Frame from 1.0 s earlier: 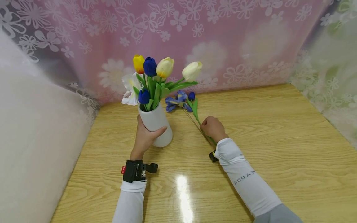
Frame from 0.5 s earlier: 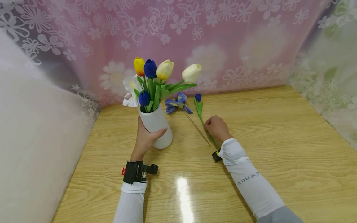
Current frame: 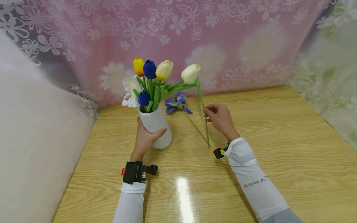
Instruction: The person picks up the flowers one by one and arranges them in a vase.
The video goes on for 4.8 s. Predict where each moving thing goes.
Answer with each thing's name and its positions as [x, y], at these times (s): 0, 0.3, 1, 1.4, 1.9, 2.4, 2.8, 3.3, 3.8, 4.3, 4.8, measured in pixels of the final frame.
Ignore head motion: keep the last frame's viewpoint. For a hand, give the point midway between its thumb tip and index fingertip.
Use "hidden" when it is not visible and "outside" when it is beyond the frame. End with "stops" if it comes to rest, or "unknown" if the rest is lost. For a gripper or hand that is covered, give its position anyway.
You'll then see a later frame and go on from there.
blue tulip with green stem: [201, 99] [204, 82] [222, 60] [219, 54] [204, 50] [184, 55] [177, 67] [179, 96] [177, 93] stops
right hand: [206, 110] [207, 102] [201, 89] [193, 83] [183, 83] [171, 90] [165, 100] [162, 108] [175, 116] [195, 118] [199, 126]

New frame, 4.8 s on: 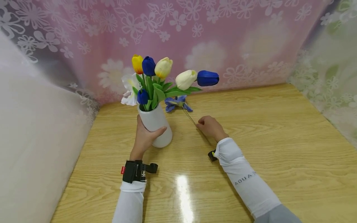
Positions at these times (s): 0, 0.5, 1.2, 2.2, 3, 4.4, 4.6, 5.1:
blue iris with thin stem: [184, 109] [181, 110] [197, 86] [249, 56] [195, 33] [173, 76] [174, 74] [174, 80]
right hand: [199, 124] [197, 128] [202, 113] [211, 102] [171, 81] [161, 101] [163, 99] [163, 108]

